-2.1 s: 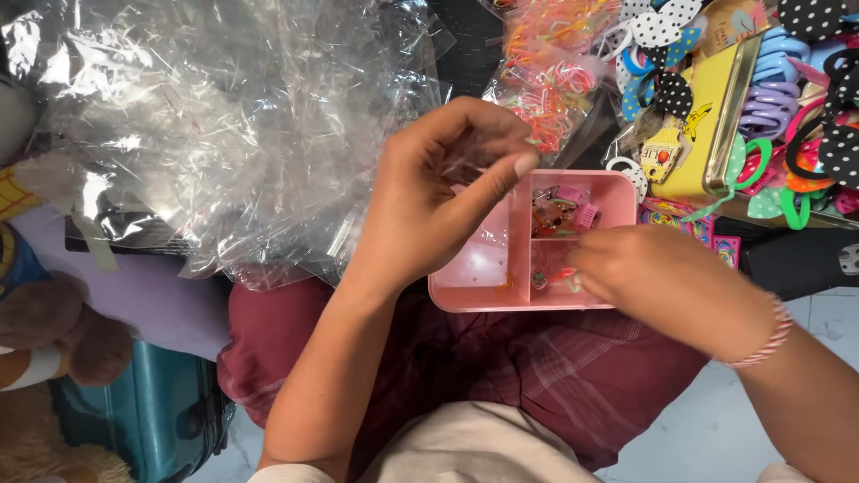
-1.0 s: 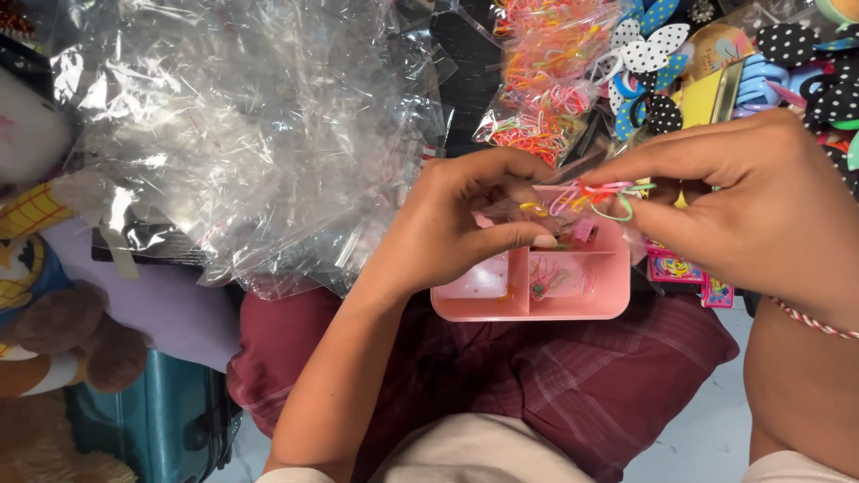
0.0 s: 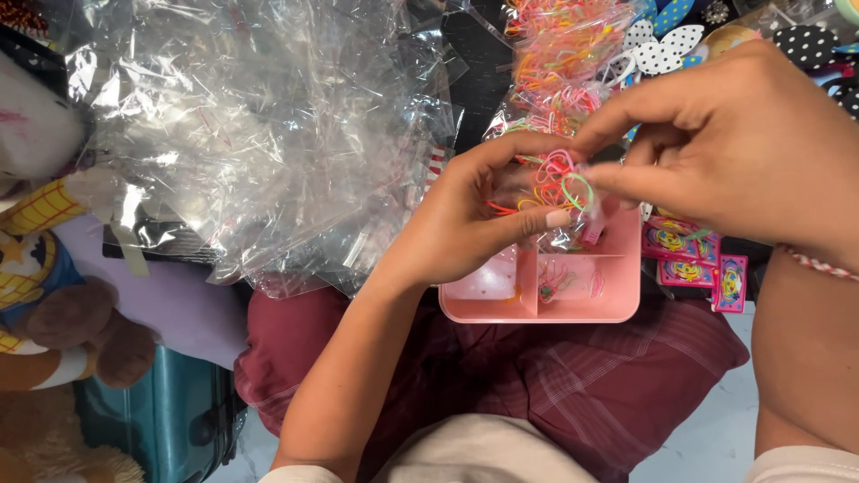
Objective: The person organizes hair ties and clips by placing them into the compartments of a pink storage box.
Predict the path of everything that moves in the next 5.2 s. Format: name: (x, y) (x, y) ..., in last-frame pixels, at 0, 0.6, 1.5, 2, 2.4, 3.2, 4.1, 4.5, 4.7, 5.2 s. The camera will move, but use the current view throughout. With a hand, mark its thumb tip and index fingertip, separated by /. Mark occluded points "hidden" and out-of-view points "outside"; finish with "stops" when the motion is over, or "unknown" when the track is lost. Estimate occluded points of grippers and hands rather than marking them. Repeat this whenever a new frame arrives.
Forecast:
small clear plastic bag: (548, 201) (551, 183) (558, 184) (546, 173) (551, 178) (557, 187) (544, 183) (554, 181) (559, 180) (574, 176)
bunch of colorful rubber bands: (553, 181) (551, 170) (561, 172) (556, 163) (556, 171) (563, 184) hidden hidden hidden (573, 175)
green rubber band: (577, 190) (517, 201) (522, 205) hidden hidden (598, 157) hidden hidden hidden hidden
left hand: (568, 216)/(575, 153) (565, 202)/(565, 147) (571, 206)/(576, 148) (539, 203)/(569, 142) (563, 201)/(564, 141) (577, 218)/(581, 149) (540, 209)/(564, 97) (520, 181)/(513, 73) (529, 182)/(489, 65) (583, 206)/(476, 44)
right hand: (597, 170)/(583, 158) (573, 178)/(611, 166) (737, 82)/(754, 58) (520, 240)/(544, 218) (591, 190)/(589, 188) (616, 156)/(610, 150) (532, 205)/(568, 209) (527, 175)/(544, 205) (512, 173)/(541, 195) (678, 142)/(678, 138)

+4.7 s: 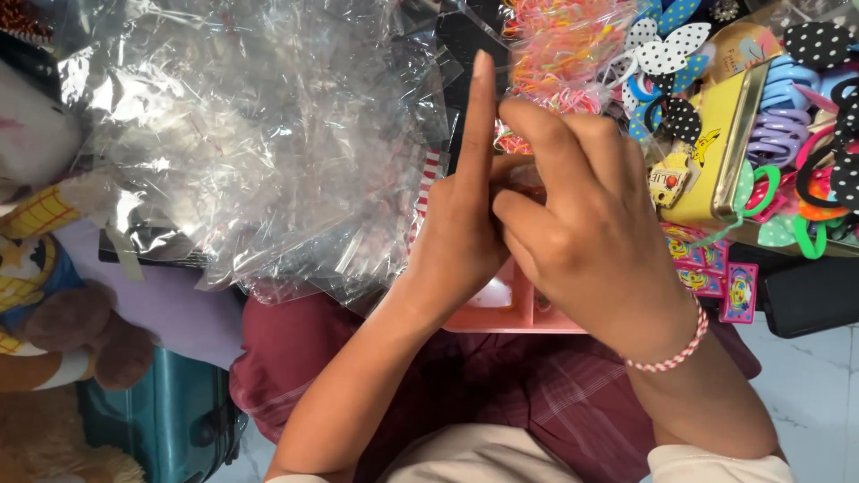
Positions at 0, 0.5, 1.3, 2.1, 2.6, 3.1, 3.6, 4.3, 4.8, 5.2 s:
small clear plastic bag: (547, 191) (560, 189) (540, 171) (530, 166) (535, 167) (534, 163) (536, 162) (535, 161) (534, 160) (532, 152)
bunch of colorful rubber bands: hidden (559, 187) (540, 165) (529, 164) (534, 166) (533, 162) (534, 162) (533, 161) (532, 160) (530, 152)
small green hair clip: (538, 301) (538, 301) (538, 301) (538, 301) (538, 301) (538, 301) (538, 301) (538, 301) (559, 289) (577, 279)
left hand: (520, 192)/(473, 72) (570, 220)/(458, 51) (538, 188)/(543, 158) (533, 175)/(535, 155) (541, 177)/(540, 159) (540, 174)/(540, 155) (542, 173)/(541, 155) (541, 173)/(541, 151) (542, 171)/(538, 157) (534, 168)/(534, 141)
right hand: (497, 185)/(528, 207) (671, 153)/(671, 149) (702, 219)/(692, 224) (604, 287)/(597, 311) (571, 306)/(559, 307) (584, 300)/(579, 294) (590, 299)/(595, 296) (615, 237)/(606, 232) (593, 299)/(575, 306) (579, 293)/(596, 281)

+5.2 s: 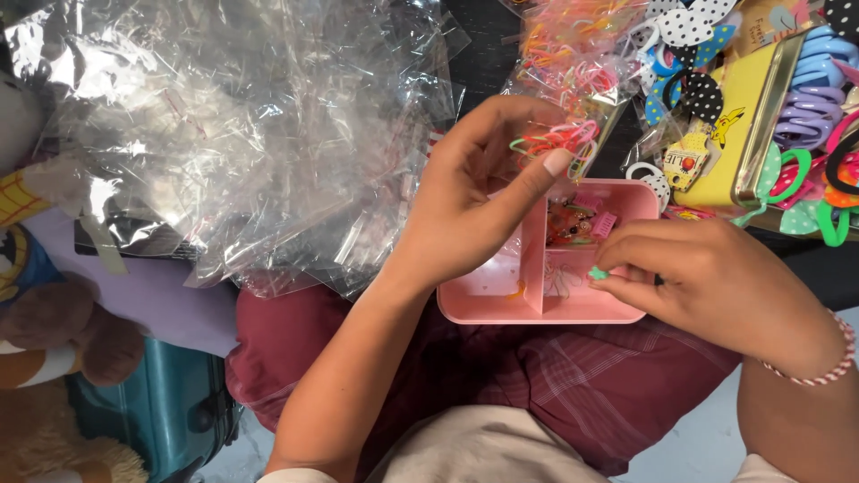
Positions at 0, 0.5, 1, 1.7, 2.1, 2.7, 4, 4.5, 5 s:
small clear plastic bag: (560, 140) (550, 133) (561, 140) (578, 166) (577, 176) (567, 155) (557, 146) (573, 168) (580, 179)
bunch of colorful rubber bands: (558, 140) (550, 133) (561, 140) (581, 168) (584, 181) (561, 164) (552, 152) (566, 173) (578, 194)
bunch of pastel rubber bands: (561, 279) (561, 279) (597, 257) (669, 214) (628, 153) (579, 149) (566, 134) (589, 157) (609, 183)
bunch of pale pink rubber bands: hidden hidden hidden (585, 278) (585, 278) hidden hidden (644, 255) (621, 152)
left hand: (563, 158)/(561, 127) (548, 145)/(549, 101) (558, 153)/(557, 109) (586, 186)/(581, 125) (595, 204)/(597, 139) (556, 181)/(560, 118) (569, 171)/(565, 108) (586, 193)/(565, 78) (592, 207)/(593, 89)
right hand: (596, 286)/(614, 274) (606, 269)/(609, 269) (580, 287)/(572, 293) (664, 222)/(662, 217) (637, 139)/(591, 124) (686, 177)/(707, 185) (577, 293)/(568, 295) (667, 264)/(640, 244) (632, 144)/(625, 136)

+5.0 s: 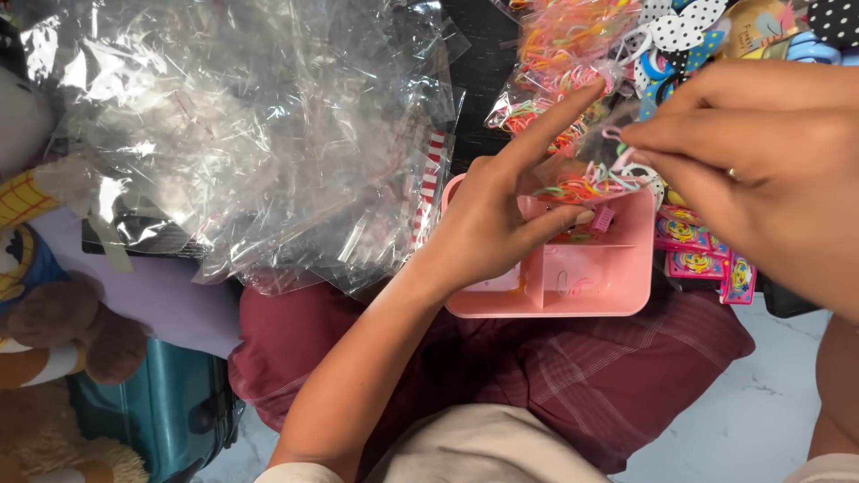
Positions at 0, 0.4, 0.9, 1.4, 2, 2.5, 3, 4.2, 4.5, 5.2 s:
small clear plastic bag: (580, 174) (568, 181) (573, 171) (563, 153) (559, 150) (560, 158) (578, 170) (534, 145) (527, 142) (522, 123)
bunch of colorful rubber bands: (577, 189) (562, 195) (566, 192) (558, 169) (556, 166) (557, 172) (574, 184) (532, 155) (535, 152) (516, 138)
bunch of pale pink rubber bands: (619, 148) (584, 171) (573, 167) (561, 146) (557, 145) (556, 153) (577, 171) (522, 143) (507, 123) (505, 114)
left hand: (591, 201)/(591, 89) (588, 206)/(573, 67) (598, 208)/(603, 137) (586, 183)/(584, 121) (584, 179)/(581, 116) (585, 187)/(582, 124) (594, 204)/(604, 131) (566, 161)/(564, 100) (517, 122)/(548, 94) (546, 161)/(509, 57)
right hand: (629, 140)/(622, 133) (590, 165)/(598, 148) (637, 128)/(630, 121) (590, 293)/(562, 289) (588, 270)/(581, 286) (564, 281)/(582, 286) (649, 149)/(660, 147) (513, 259)/(505, 277) (512, 258)/(506, 267) (532, 260)/(537, 279)

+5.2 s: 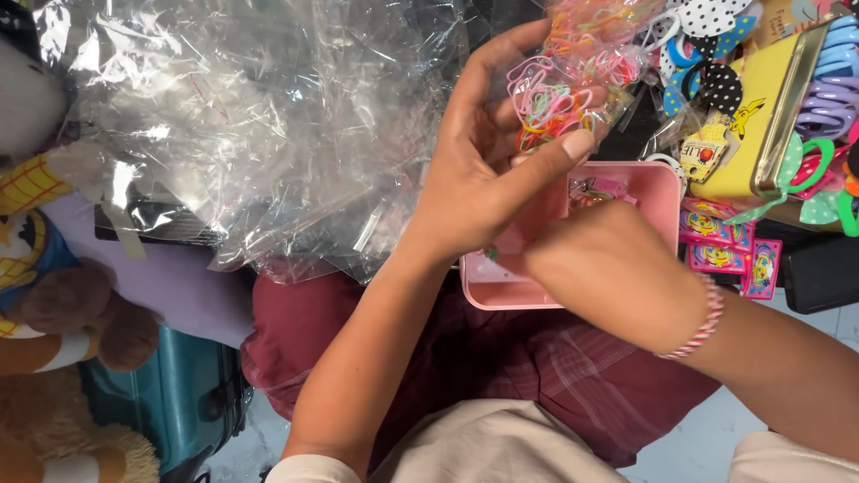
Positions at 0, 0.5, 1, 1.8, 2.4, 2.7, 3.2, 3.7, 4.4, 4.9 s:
small clear plastic bag: (557, 105) (548, 104) (578, 148) (574, 119) (570, 112) (570, 111) (574, 112) (574, 119) (604, 163) (598, 143)
bunch of colorful rubber bands: (550, 121) (557, 122) (575, 156) (568, 126) (564, 118) (565, 116) (569, 117) (570, 124) (600, 170) (595, 148)
bunch of pale pink rubber bands: (542, 94) (528, 84) (571, 153) (559, 123) (555, 116) (558, 112) (560, 114) (561, 120) (600, 170) (593, 142)
yellow rubber band: hidden hidden (666, 144) (590, 113) (585, 108) (587, 106) (591, 109) (592, 116) (607, 136) (618, 150)
left hand: (583, 144)/(545, 35) (538, 108)/(539, 31) (596, 176)/(619, 104) (600, 132)/(598, 84) (597, 124)/(587, 80) (598, 123)/(590, 78) (603, 123)/(596, 82) (604, 136)/(599, 87) (627, 197)/(638, 125) (629, 165)/(636, 106)
right hand: (553, 250)/(559, 270) (536, 261)/(551, 277) (653, 153)/(668, 146) (646, 201)/(657, 213) (640, 193)/(675, 216) (649, 194)/(649, 193) (647, 212)/(642, 223) (635, 207)/(632, 201) (641, 161)/(635, 138) (709, 162)/(716, 157)

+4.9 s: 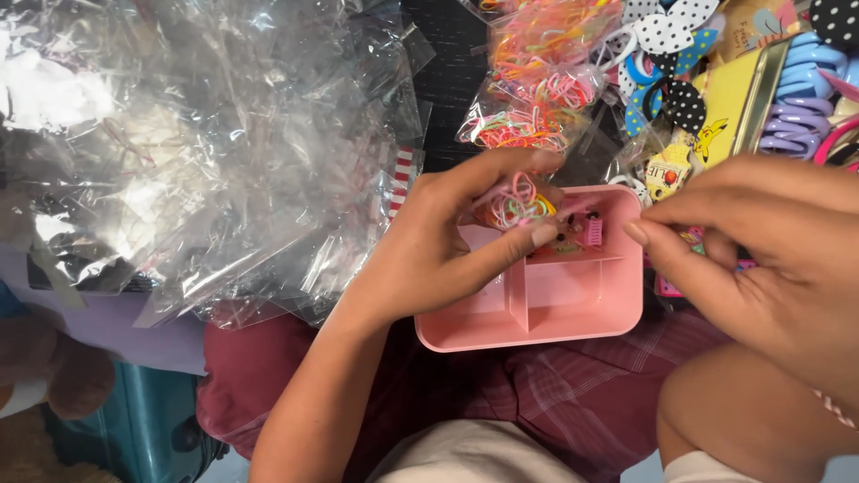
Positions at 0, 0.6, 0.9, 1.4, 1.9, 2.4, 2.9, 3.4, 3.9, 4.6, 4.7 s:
small clear plastic bag: (518, 201) (502, 182) (504, 182) (524, 217) (503, 184) (500, 178) (502, 177) (514, 191) (529, 221) (502, 163) (498, 162)
bunch of colorful rubber bands: (515, 207) (500, 187) (501, 188) (519, 221) (502, 188) (498, 182) (499, 181) (510, 195) (526, 224) (499, 167) (495, 166)
bunch of pale pink rubber bands: (513, 200) (493, 181) (493, 182) (515, 220) (491, 183) (487, 177) (487, 175) hidden hidden hidden hidden
yellow rubber band: (544, 205) (527, 183) (527, 183) (528, 185) (528, 187) (523, 178) (525, 177) hidden hidden hidden hidden
small orange and yellow rubber bands: hidden hidden hidden hidden hidden hidden hidden (598, 230) (558, 211) hidden hidden
left hand: (549, 227)/(557, 160) (530, 199)/(533, 140) (533, 201)/(535, 138) (554, 244)/(557, 177) (536, 202)/(534, 145) (525, 196)/(523, 125) (532, 195)/(525, 120) (543, 215)/(550, 152) (545, 247)/(559, 179) (524, 184)/(514, 115) (520, 182)/(510, 111)
right hand: (634, 222)/(643, 216) (550, 228)/(576, 253) (590, 230)/(575, 228) (561, 202)/(568, 205) (612, 253)/(588, 248) (549, 232)/(563, 249) (588, 236)/(571, 225) (605, 231)/(599, 230) (557, 212)/(582, 222) (561, 251)/(565, 257) (550, 243)/(570, 258)

